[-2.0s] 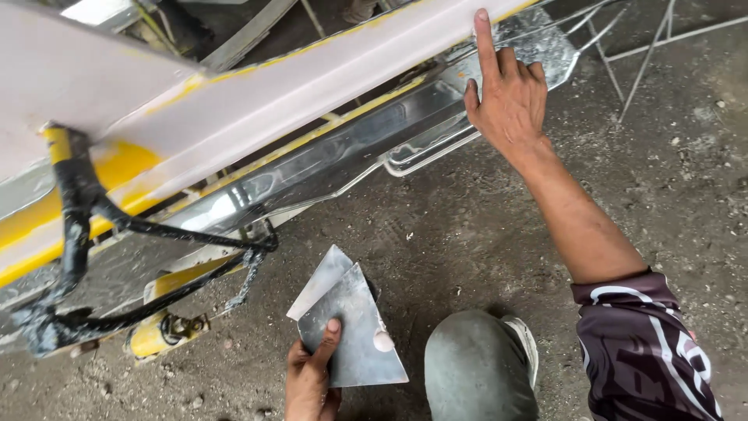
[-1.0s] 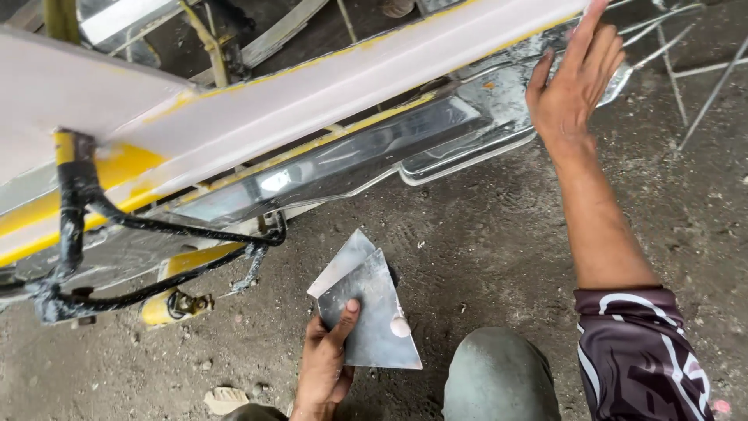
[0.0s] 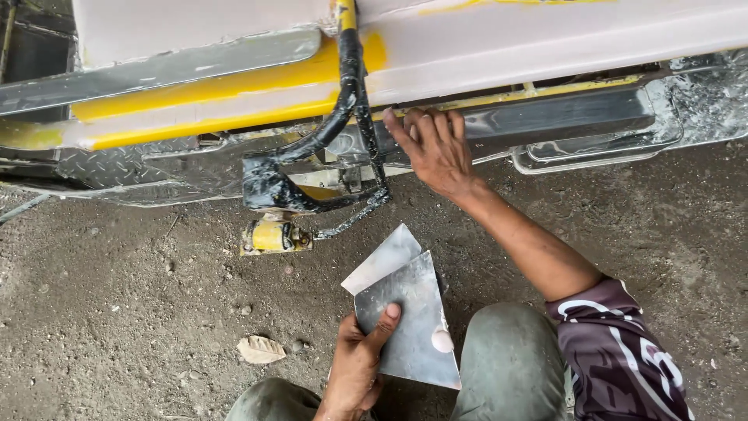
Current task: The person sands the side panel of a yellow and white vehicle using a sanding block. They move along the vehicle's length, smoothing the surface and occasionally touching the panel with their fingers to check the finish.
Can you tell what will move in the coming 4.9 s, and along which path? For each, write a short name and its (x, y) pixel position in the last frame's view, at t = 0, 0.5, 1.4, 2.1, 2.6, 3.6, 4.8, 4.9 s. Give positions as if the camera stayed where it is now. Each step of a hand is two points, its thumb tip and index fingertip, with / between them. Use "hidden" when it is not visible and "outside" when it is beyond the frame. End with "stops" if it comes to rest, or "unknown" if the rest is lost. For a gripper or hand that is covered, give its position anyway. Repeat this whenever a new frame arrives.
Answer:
metal putty spreader plate: (409, 325) (401, 321) (460, 293) (489, 284) (577, 277) (304, 412) (102, 335) (188, 301)
metal putty spreader plate: (387, 256) (383, 252) (447, 232) (475, 226) (559, 217) (357, 318) (242, 393) (203, 410)
left hand: (393, 309)/(402, 308) (381, 304)/(381, 303) (453, 276)/(441, 277) (484, 265)/(468, 263) (564, 262)/(559, 264) (288, 379)/(310, 378) (89, 346)/(109, 298) (168, 311)/(196, 290)
right hand: (416, 127)/(400, 108) (437, 123)/(429, 82) outside outside (643, 234)/(704, 181) (424, 372)/(388, 341) outside/(217, 387) outside

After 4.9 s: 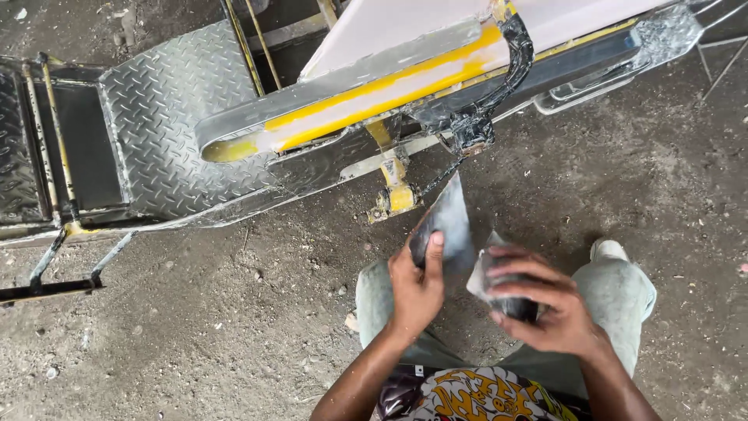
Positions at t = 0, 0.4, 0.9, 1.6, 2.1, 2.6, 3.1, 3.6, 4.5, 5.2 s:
metal putty spreader plate: (445, 229) (468, 253) (543, 181) (700, 211) (433, 128) (429, 81) (270, 90) (186, 126) (183, 136) (188, 138)
metal putty spreader plate: (505, 283) (572, 239) (561, 122) (702, 148) (487, 45) (489, 19) (369, 76) (279, 129) (271, 148) (273, 153)
left hand: (439, 237)/(440, 223) (450, 240)/(455, 241) (527, 169)/(525, 180) (675, 184)/(661, 203) (404, 90)/(410, 122) (408, 39)/(404, 73) (257, 37)/(272, 70) (187, 84)/(201, 97) (186, 101)/(193, 121) (194, 107)/(203, 122)
right hand: (495, 316)/(491, 296) (564, 260)/(564, 233) (604, 191)/(607, 154) outside/(692, 157) (544, 266)/(521, 97) (613, 165)/outside (376, 147)/(410, 93) (458, 87)/(487, 43) (431, 110)/(444, 67) (429, 108)/(453, 67)

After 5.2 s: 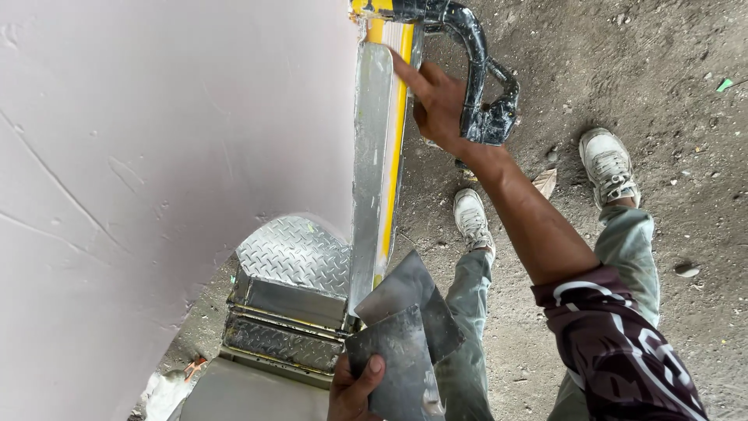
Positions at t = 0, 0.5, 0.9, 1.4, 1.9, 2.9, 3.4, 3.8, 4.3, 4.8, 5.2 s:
metal putty spreader plate: (395, 365) (400, 365) (396, 362) (399, 358) (404, 363) (402, 365) (414, 359) (487, 365) (432, 394) (399, 351) (393, 342)
metal putty spreader plate: (415, 298) (419, 299) (419, 300) (423, 297) (427, 300) (423, 300) (426, 289) (498, 285) (422, 319) (414, 293) (409, 286)
left hand: (377, 356)/(376, 335) (381, 359)/(381, 337) (380, 359)/(380, 343) (383, 356)/(386, 334) (388, 360)/(390, 341) (387, 357)/(386, 337) (394, 351)/(394, 327) (463, 361)/(455, 338) (409, 392)/(409, 364) (384, 354)/(380, 331) (378, 345)/(379, 328)
right hand: (420, 99)/(395, 58) (423, 83)/(393, 50) (413, 52)/(401, 18) (404, 63)/(407, 21) (418, 137)/(394, 98) (412, 119)/(397, 82) (516, 330)/(507, 278) unknown

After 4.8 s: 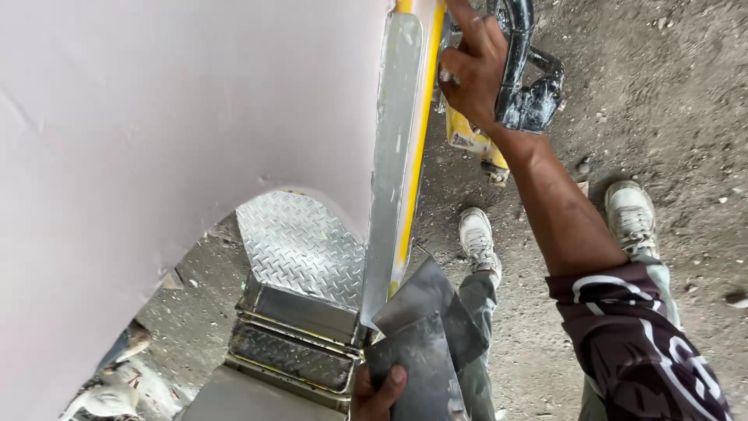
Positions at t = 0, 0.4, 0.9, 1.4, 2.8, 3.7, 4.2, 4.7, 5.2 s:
metal putty spreader plate: (416, 370) (410, 358) (407, 358) (415, 363) outside outside outside (426, 401) outside
metal putty spreader plate: (435, 303) (429, 296) (423, 296) (432, 297) outside outside outside outside (445, 235)
left hand: (399, 371)/(395, 344) (392, 361)/(394, 341) (389, 358)/(389, 342) (399, 361)/(399, 345) outside outside outside (409, 406)/(419, 404) outside/(401, 417)
right hand: (445, 66)/(445, 71) (450, 61)/(445, 54) (448, 69)/(445, 67) (453, 133)/(444, 120) outside outside outside outside (456, 284)/(440, 262)

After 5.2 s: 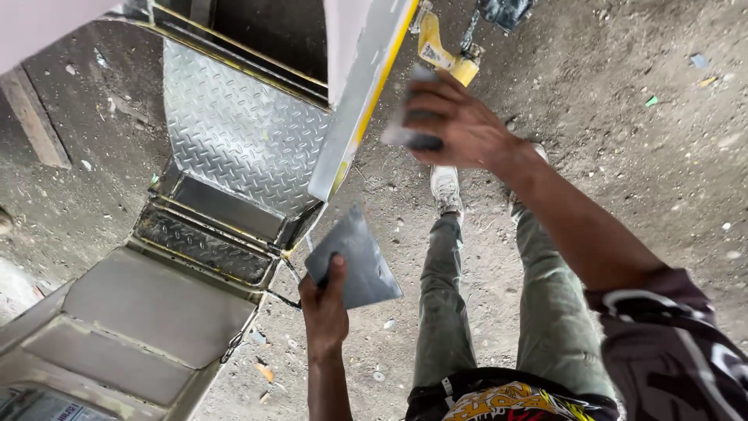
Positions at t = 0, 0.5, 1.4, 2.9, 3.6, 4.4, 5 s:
metal putty spreader plate: (354, 262) (370, 279) (378, 278) (399, 231) (409, 239) (360, 265) (370, 263)
metal putty spreader plate: (417, 111) (391, 84) (414, 98) (450, 262) (457, 266) (386, 127) (383, 124)
left hand: (337, 260)/(344, 258) (359, 274)/(366, 286) (365, 272)/(370, 286) (390, 238)/(394, 232) (407, 246)/(406, 238) (352, 267)/(358, 286) (363, 262)/(369, 275)
right hand: (414, 158)/(407, 133) (391, 121)/(379, 93) (406, 125)/(402, 101) (446, 300)/(437, 274) (450, 288)/(436, 262) (371, 161)/(366, 144) (371, 158)/(359, 146)

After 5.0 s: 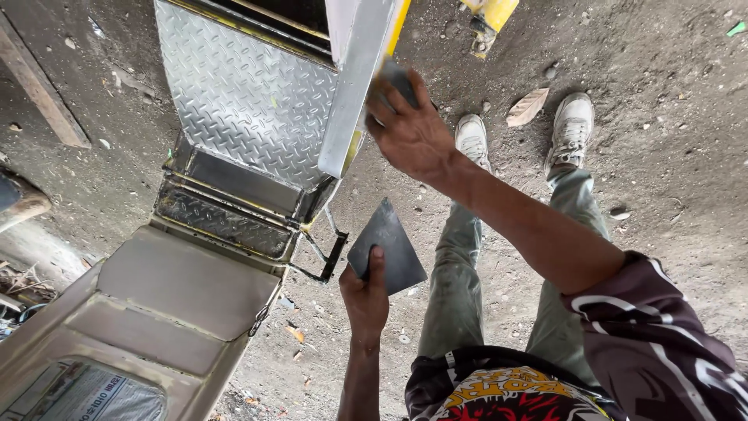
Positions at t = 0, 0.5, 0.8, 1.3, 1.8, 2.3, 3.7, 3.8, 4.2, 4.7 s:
metal putty spreader plate: (386, 251) (450, 244) (532, 266) (709, 261) (706, 271) (712, 291) outside outside outside hidden
metal putty spreader plate: (394, 90) (544, 291) (688, 264) (724, 310) outside outside outside outside hidden hidden
left hand: (377, 252)/(385, 263) (435, 242)/(438, 229) (514, 263)/(511, 253) (725, 270)/(697, 233) (699, 261)/(682, 253) (693, 279)/(677, 274) outside outside outside unknown
right hand: (382, 132)/(367, 118) (531, 344)/(520, 318) (639, 316)/(636, 278) (698, 353)/(682, 306) outside outside outside outside unknown

